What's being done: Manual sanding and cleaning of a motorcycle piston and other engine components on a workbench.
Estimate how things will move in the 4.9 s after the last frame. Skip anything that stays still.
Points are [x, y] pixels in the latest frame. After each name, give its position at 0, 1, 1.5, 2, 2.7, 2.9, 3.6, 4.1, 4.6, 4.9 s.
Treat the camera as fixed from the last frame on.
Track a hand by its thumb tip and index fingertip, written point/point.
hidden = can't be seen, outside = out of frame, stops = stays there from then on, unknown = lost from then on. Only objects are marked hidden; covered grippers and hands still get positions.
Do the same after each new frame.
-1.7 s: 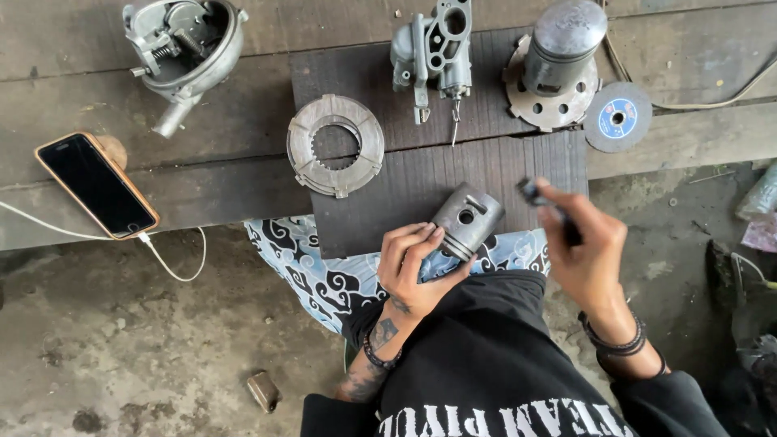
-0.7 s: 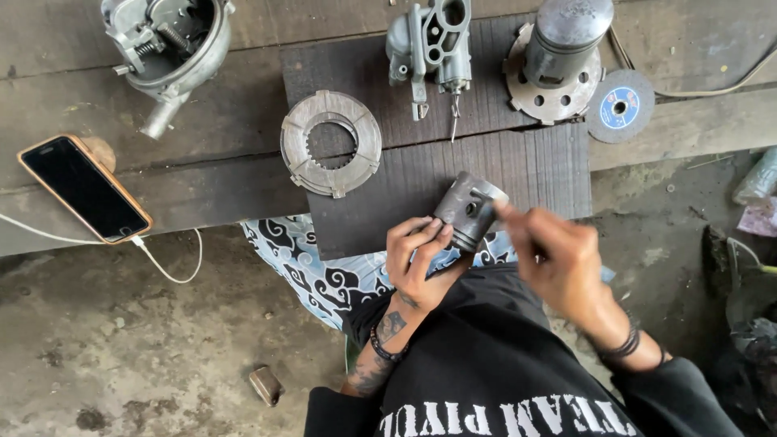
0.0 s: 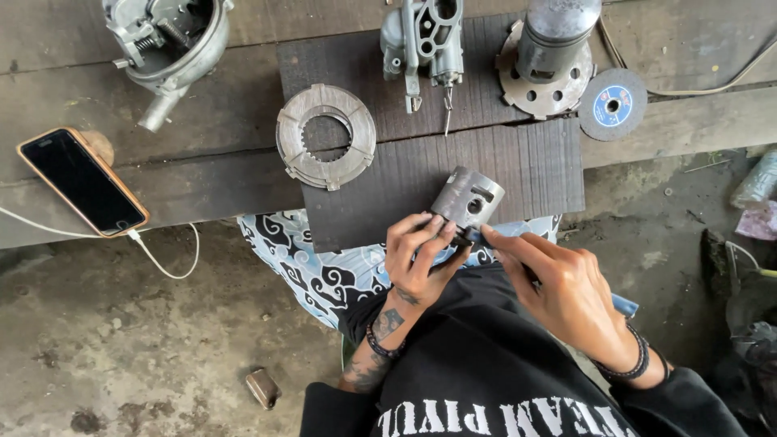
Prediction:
silver metal piston: [466, 204] [461, 212] [426, 231] [439, 210] [453, 194] [451, 195] [437, 197] stops
blue-handled wire brush: [498, 249] [554, 236] [554, 210] [547, 214] [472, 219] [508, 246] [626, 113] [618, 95] [624, 111] [627, 113]
toothed clutch plate stack: [325, 136] [325, 136] [325, 136] [325, 136] [325, 136] [325, 136] [325, 136] [325, 136] [307, 145] [317, 159]
left hand: [472, 231]/[455, 221] [466, 240]/[434, 218] [450, 234]/[420, 182] [463, 231]/[438, 165] [461, 219]/[430, 166] [459, 218]/[426, 167] [487, 253]/[467, 183] [282, 146]/[235, 123] [280, 146]/[259, 132] [294, 135]/[287, 125]
right hand: [502, 247]/[491, 245] [544, 239]/[532, 219] [546, 218]/[566, 182] [552, 214]/[545, 194] [480, 222]/[460, 211] [505, 243]/[489, 229] [558, 120]/[646, 57] [570, 105]/[638, 56] [583, 115]/[636, 74] [586, 118]/[640, 79]

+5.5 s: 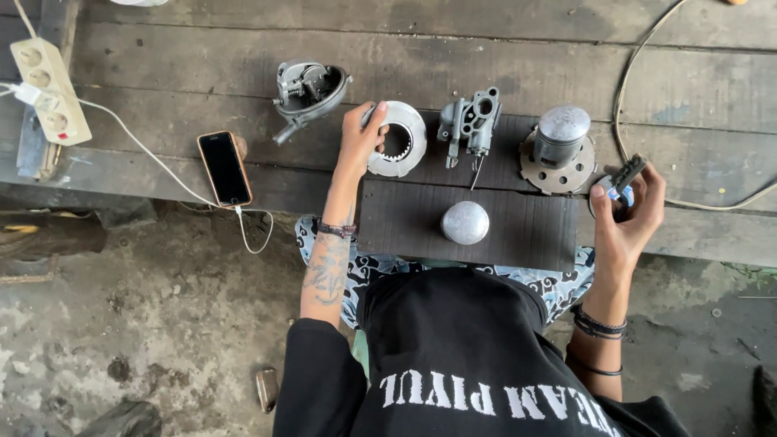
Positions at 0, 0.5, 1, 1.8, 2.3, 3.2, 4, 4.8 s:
silver metal piston: [465, 222] [465, 222] [465, 222] [472, 223] [486, 194] [469, 125] [475, 129] [475, 129]
blue-handled wire brush: [622, 187] [631, 192] [513, 218] [490, 220] [508, 192] [493, 125] [534, 161] [572, 196]
toothed clutch plate stack: [393, 138] [403, 133] [415, 141] stops
grey carburetor body: [470, 124] [470, 124] [470, 124] [480, 113] [419, 181] [445, 219] [452, 223] [450, 227]
black-handled screwdriver: [475, 177] [475, 177] [475, 177] [475, 177] [475, 177] [475, 177] [524, 155] [406, 133]
left hand: [384, 106]/[386, 121] [401, 103]/[396, 98] [434, 96]/[423, 81] [491, 119]/[488, 68] [422, 176]/[410, 116] [457, 236]/[452, 181] [469, 221]/[462, 193] [407, 150]/[409, 154]
right hand: [594, 186]/[634, 160] [600, 189]/[634, 168] [471, 239]/[498, 206] [465, 253]/[483, 197] [477, 220]/[503, 171] [469, 155]/[506, 94] [520, 182]/[541, 140] [537, 188]/[554, 172]

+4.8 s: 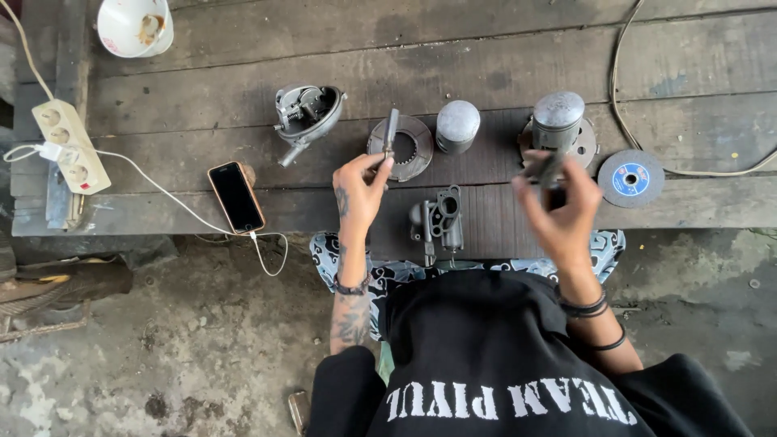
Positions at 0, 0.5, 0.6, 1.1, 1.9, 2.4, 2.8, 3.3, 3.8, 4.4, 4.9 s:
blue-handled wire brush: [548, 177] [610, 122] [609, 115] [575, 117] [534, 123] [515, 125] [522, 141] [485, 207] [469, 213] [470, 197] [479, 223]
grey carburetor body: [438, 223] [438, 223] [438, 223] [438, 223] [438, 223] [447, 223] [447, 217] [457, 208] stops
silver metal piston: [557, 120] [557, 120] [557, 120] [553, 123] [512, 123] [501, 127] [492, 127] stops
left hand: [389, 158]/[393, 161] [392, 154]/[390, 153] [390, 155]/[388, 153] [387, 166]/[385, 156] [442, 221]/[425, 191] [473, 255]/[446, 190] [469, 244]/[441, 185] [481, 236]/[450, 175] stops
right hand: [514, 175]/[527, 158] [572, 133]/[592, 107] [556, 127]/[593, 96] [539, 138]/[585, 86] [499, 145]/[540, 88] [488, 148]/[525, 97] [492, 148]/[538, 108] [485, 209]/[482, 205] [471, 213]/[472, 213] [466, 195]/[470, 195] [481, 222]/[483, 221]

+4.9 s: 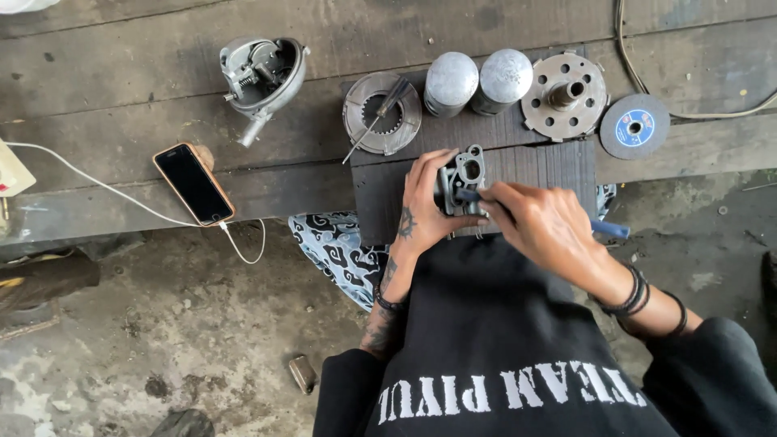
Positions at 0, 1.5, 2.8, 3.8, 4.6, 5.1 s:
blue-handled wire brush: [492, 204] [504, 208] [501, 199] [481, 222] [400, 188] [413, 191]
left hand: [492, 218]/[458, 151] [488, 217]/[457, 152] [460, 170]/[473, 147] [462, 168]/[471, 142] [396, 199]/[386, 163] [413, 199]/[402, 164]
right hand: [494, 203]/[496, 202] [491, 209]/[494, 205] [491, 201]/[498, 195] [477, 226]/[485, 220] [442, 219]/[413, 187] [452, 170]/[457, 136]

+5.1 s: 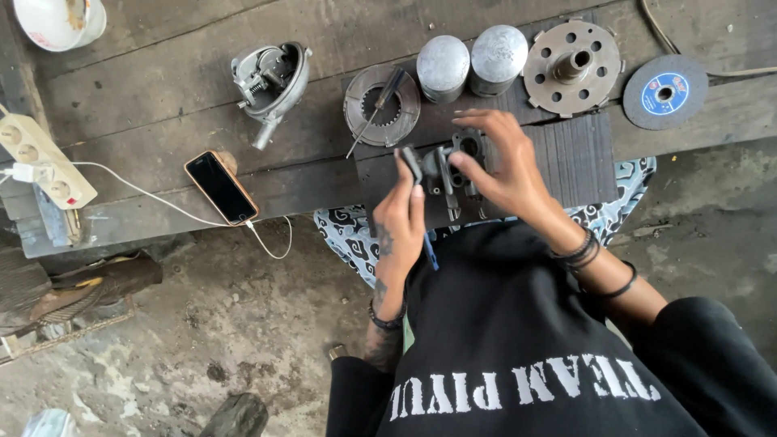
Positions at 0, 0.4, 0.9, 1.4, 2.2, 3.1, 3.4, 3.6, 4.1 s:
blue-handled wire brush: [415, 180] [420, 168] [428, 161] [431, 174] [431, 159] [431, 188] [435, 168] [431, 186] [432, 187]
grey carburetor body: [455, 166] [448, 163] [454, 164] [456, 169] [455, 171] [454, 186] stops
left hand: [416, 187]/[403, 153] [416, 183]/[408, 141] [425, 183]/[424, 137] [425, 199]/[428, 153] [425, 175]/[424, 133] [423, 208]/[427, 175] [429, 188]/[433, 149] [424, 206]/[427, 172] [423, 207]/[429, 175]
right hand: [450, 156]/[454, 120] [441, 156]/[454, 131] [443, 150]/[460, 137] [446, 148]/[463, 135] [447, 146]/[462, 133] [480, 134]/[466, 141] stops

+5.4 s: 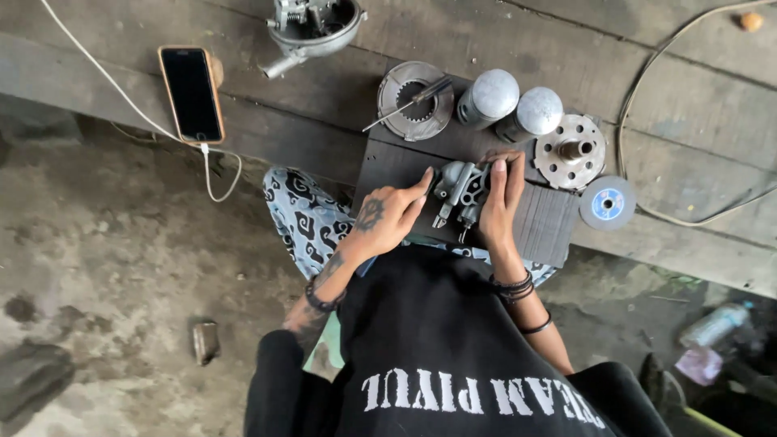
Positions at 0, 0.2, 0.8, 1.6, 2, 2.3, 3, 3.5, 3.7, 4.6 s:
blue-handled wire brush: [431, 185] [434, 186] [443, 188] [454, 177] [458, 173] [447, 199] [442, 222] [487, 195] [498, 187] [511, 223]
grey carburetor body: [461, 192] [465, 192] [469, 193] [476, 181] [473, 183] [468, 188] [469, 183] [495, 210] [495, 210] [500, 191]
left hand: [418, 193]/[432, 175] [431, 196]/[438, 173] [437, 191]/[441, 163] [446, 195]/[462, 161] [448, 187]/[457, 147] [431, 214]/[445, 179] [429, 235]/[443, 220] [477, 205]/[474, 145] [503, 206]/[490, 138] [489, 243]/[501, 155]
right hand: [501, 159]/[488, 164] [504, 161]/[490, 166] [507, 158]/[496, 166] [509, 150]/[507, 133] [504, 157]/[492, 154] [504, 158]/[493, 157] [510, 153]/[498, 154] [506, 199]/[518, 173] [499, 216]/[517, 174] [513, 233]/[504, 214]

